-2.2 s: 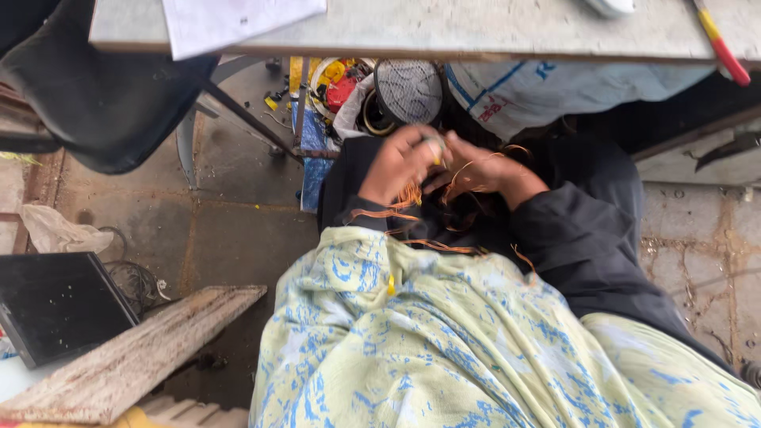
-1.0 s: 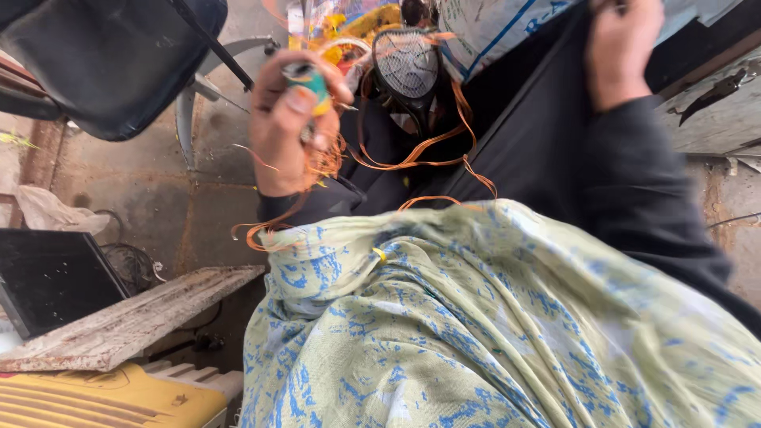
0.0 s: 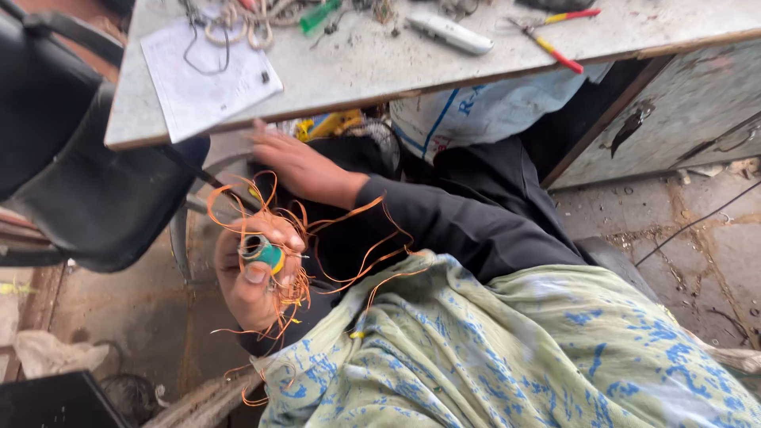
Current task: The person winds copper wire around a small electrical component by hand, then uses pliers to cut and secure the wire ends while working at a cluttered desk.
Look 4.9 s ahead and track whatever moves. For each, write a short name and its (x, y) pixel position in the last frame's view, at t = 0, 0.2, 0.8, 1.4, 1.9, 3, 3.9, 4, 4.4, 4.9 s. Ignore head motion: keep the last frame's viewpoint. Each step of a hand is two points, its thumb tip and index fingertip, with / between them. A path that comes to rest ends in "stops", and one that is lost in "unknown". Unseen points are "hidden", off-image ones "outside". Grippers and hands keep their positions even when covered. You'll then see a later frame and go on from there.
green and yellow cylindrical coil bobbin: (264, 253) (245, 253) (264, 237) (301, 236) (400, 212) (424, 185) (404, 199) (377, 197) (364, 187) (341, 209)
tangle of copper wire: (293, 285) (276, 289) (287, 284) (325, 273) (411, 253) (428, 224) (419, 247) (406, 244) (419, 219) (364, 272)
left hand: (258, 265)/(275, 236) (241, 268)/(257, 236) (264, 247)/(281, 223) (304, 247)/(316, 225) (399, 220)/(410, 202) (434, 197)/(422, 177) (402, 205)/(396, 184) (375, 203)/(377, 187) (348, 197)/(359, 179) (328, 229)/(358, 212)
right hand: (281, 172)/(262, 151) (353, 196)/(336, 169) (533, 133)/(544, 121) (360, 162)/(344, 145) (430, 201)/(398, 202) (424, 239)/(422, 159) (417, 266)/(410, 163) (398, 267)/(383, 185) (439, 184)/(432, 203) (371, 278)/(365, 215)

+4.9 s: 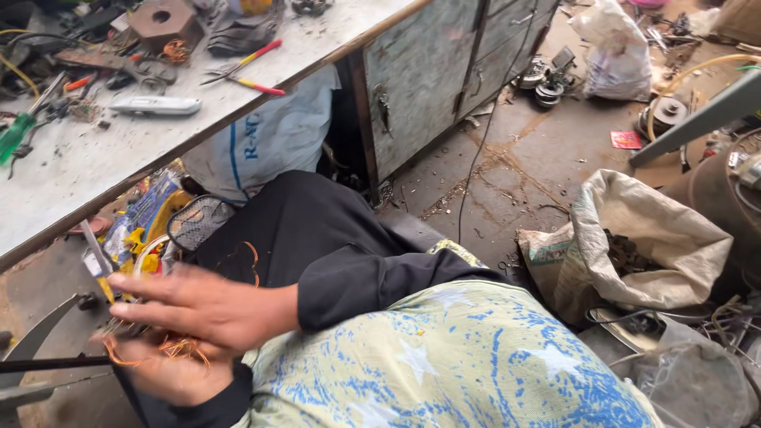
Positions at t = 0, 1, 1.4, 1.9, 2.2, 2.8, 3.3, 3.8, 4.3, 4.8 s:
green and yellow cylindrical coil bobbin: (122, 298) (105, 356) hidden hidden hidden hidden hidden hidden (127, 296) (124, 278)
tangle of copper wire: (172, 348) (169, 339) (169, 295) (165, 329) (163, 337) outside outside outside (201, 310) (232, 213)
left hand: (109, 328)/(143, 291) (78, 336)/(110, 301) (50, 342)/(74, 302) (122, 316)/(153, 271) (81, 320)/(125, 282) outside outside outside (109, 310)/(127, 293) (134, 281)/(118, 268)
right hand: (180, 351)/(127, 298) (189, 388)/(143, 310) (189, 314)/(167, 291) (203, 332)/(169, 308) (217, 357)/(158, 332) (269, 309)/(247, 300) (273, 285)/(244, 269) (257, 262)/(217, 221) (221, 339)/(159, 276) (256, 217)/(243, 210)

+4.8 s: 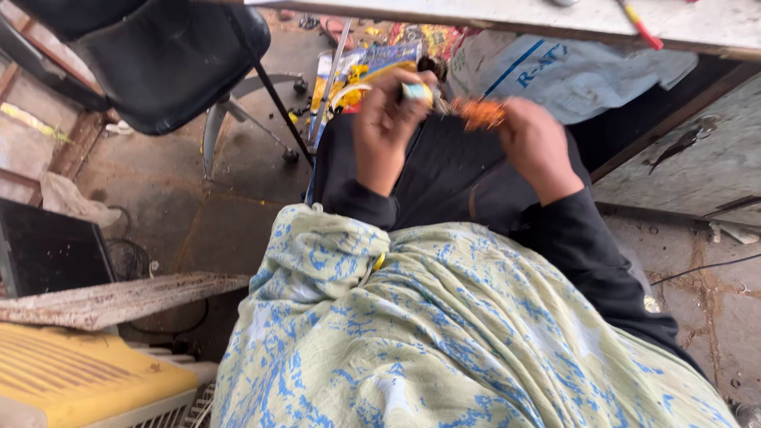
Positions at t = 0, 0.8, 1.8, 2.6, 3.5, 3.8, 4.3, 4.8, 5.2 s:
green and yellow cylindrical coil bobbin: (417, 94) (442, 109) (438, 107) (464, 124) (457, 115) (466, 127) (469, 99) outside outside
tangle of copper wire: (482, 113) (486, 165) (463, 187) (511, 162) (482, 159) (501, 175) (501, 154) (514, 94) (503, 72)
small black terminal piece: hidden (470, 118) (459, 135) (492, 131) (491, 136) (491, 137) (492, 115) (486, 18) outside
left hand: (423, 102)/(420, 83) (443, 118)/(432, 100) (444, 125)/(424, 102) (469, 143)/(452, 106) (462, 134)/(456, 96) (460, 149)/(467, 109) (459, 115)/(474, 84) (476, 6)/outside outside
right hand: (495, 131)/(493, 117) (482, 138)/(482, 121) (466, 161)/(476, 156) (480, 147)/(492, 117) (511, 60)/(520, 32) (541, 13)/outside outside outside outside

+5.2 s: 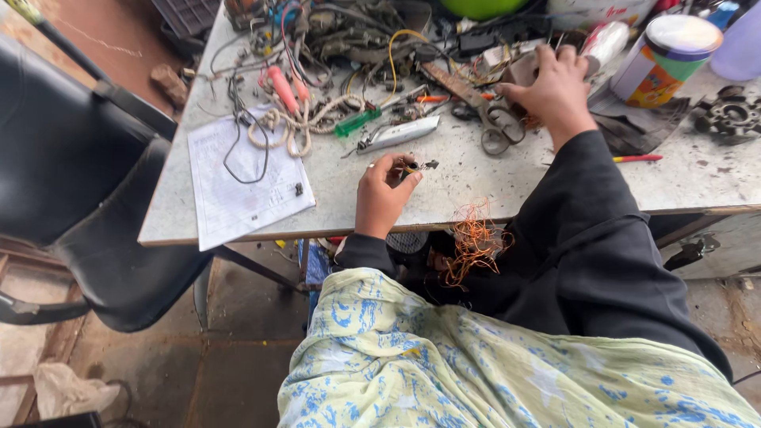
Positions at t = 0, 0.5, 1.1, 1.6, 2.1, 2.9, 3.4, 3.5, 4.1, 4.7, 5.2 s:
green and yellow cylindrical coil bobbin: (408, 169) (404, 176) (403, 183) (402, 187) (403, 185) (409, 183) (410, 187) (413, 185) (402, 180) (401, 176) (389, 177)
tangle of copper wire: (473, 244) (438, 265) stops
large rusty hexagonal nut: (537, 78) (531, 75) (439, 136) (446, 156) (467, 140) (488, 139) (494, 144) (513, 126) (442, 150) (438, 144) (501, 81)
small black terminal piece: (430, 164) (430, 172) (432, 179) (433, 183) (433, 184) (435, 185) (436, 183) (438, 181) hidden hidden (411, 179)
left hand: (418, 176)/(411, 165) (414, 179)/(402, 168) (415, 185)/(412, 166) (414, 186)/(414, 167) (414, 186)/(418, 166) (419, 187)/(420, 168) (420, 189)/(419, 171) (420, 189)/(418, 171) (413, 186)/(409, 167) (414, 185)/(402, 166) (398, 184)/(387, 155)
right hand: (501, 94)/(542, 51) (507, 88)/(541, 31) (437, 151)/(475, 98) (440, 174)/(466, 109) (457, 169)/(488, 111) (465, 174)/(503, 112) (485, 161)/(519, 116) (492, 156)/(540, 108) (436, 161)/(461, 114) (432, 156)/(448, 118) (495, 102)/(494, 70)

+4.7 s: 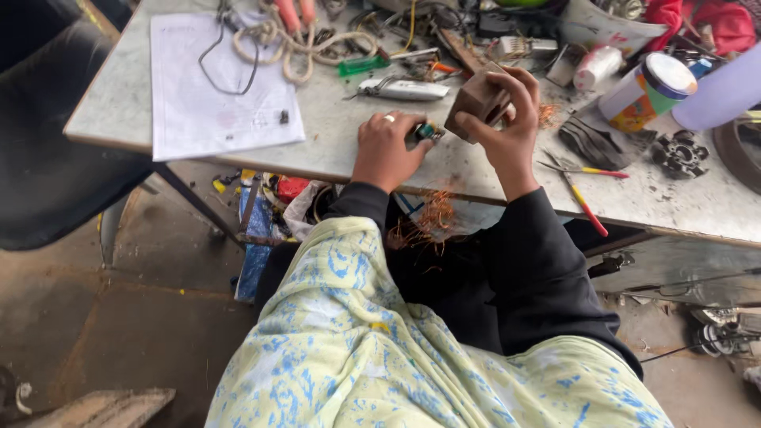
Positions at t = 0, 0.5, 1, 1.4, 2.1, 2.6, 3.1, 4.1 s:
green and yellow cylindrical coil bobbin: (426, 132) (414, 130) (441, 138) (443, 218) (464, 333) outside stops
tangle of copper wire: (430, 218) (430, 218) (430, 218) (465, 306) outside outside (458, 424) outside
large rusty hexagonal nut: (482, 105) (538, 64) (565, 79) (565, 79) hidden hidden hidden hidden
small black terminal piece: hidden (431, 139) hidden hidden hidden hidden (517, 356) (434, 332)
left hand: (430, 146)/(422, 124) (416, 141)/(413, 107) (434, 148)/(440, 123) (443, 236)/(446, 212) (473, 368)/(478, 322) (472, 378)/(480, 379) (493, 363)/(506, 347) (443, 348)/(453, 320)
right hand: (461, 120)/(488, 84) (519, 86)/(529, 52) (451, 164)/(457, 147) (472, 243)/(470, 234) (484, 369)/(501, 365) (597, 372)/(601, 367) (530, 340)/(540, 343) (496, 301)/(513, 269)

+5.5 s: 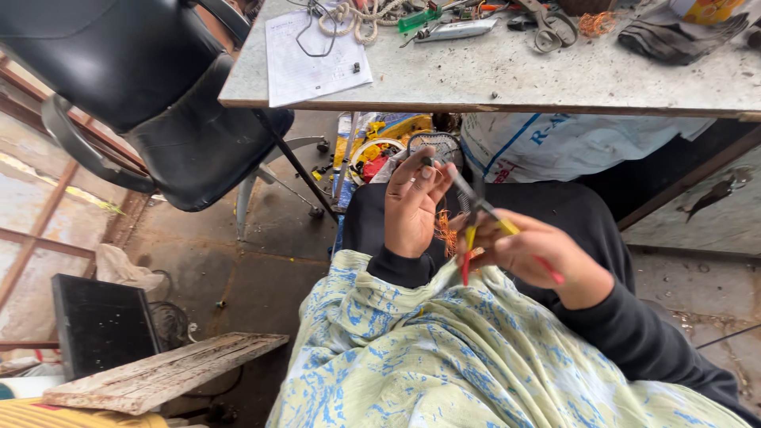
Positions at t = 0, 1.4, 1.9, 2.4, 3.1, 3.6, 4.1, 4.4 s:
tangle of copper wire: (447, 232) (457, 222) (459, 241) (479, 255) (457, 240) (436, 234) (412, 240) hidden
red and yellow handled pliers: (485, 220) (472, 219) (474, 226) (477, 224) (475, 216) (459, 223) (429, 225) (413, 228)
small black terminal piece: (428, 163) (444, 180) (444, 179) (444, 181) (448, 182) (431, 189) (406, 198) (398, 197)
left hand: (427, 174)/(428, 155) (448, 188)/(440, 177) (443, 184)/(441, 173) (442, 186)/(441, 174) (441, 189)/(441, 181) (431, 194)/(427, 188) (403, 202)/(404, 195) (396, 202)/(394, 195)
right hand: (504, 242)/(458, 224) (468, 237)/(452, 222) (477, 237)/(450, 233) (479, 234)/(454, 237) (491, 221)/(454, 227) (460, 222)/(446, 236) (431, 227)/(418, 242) (427, 221)/(396, 243)

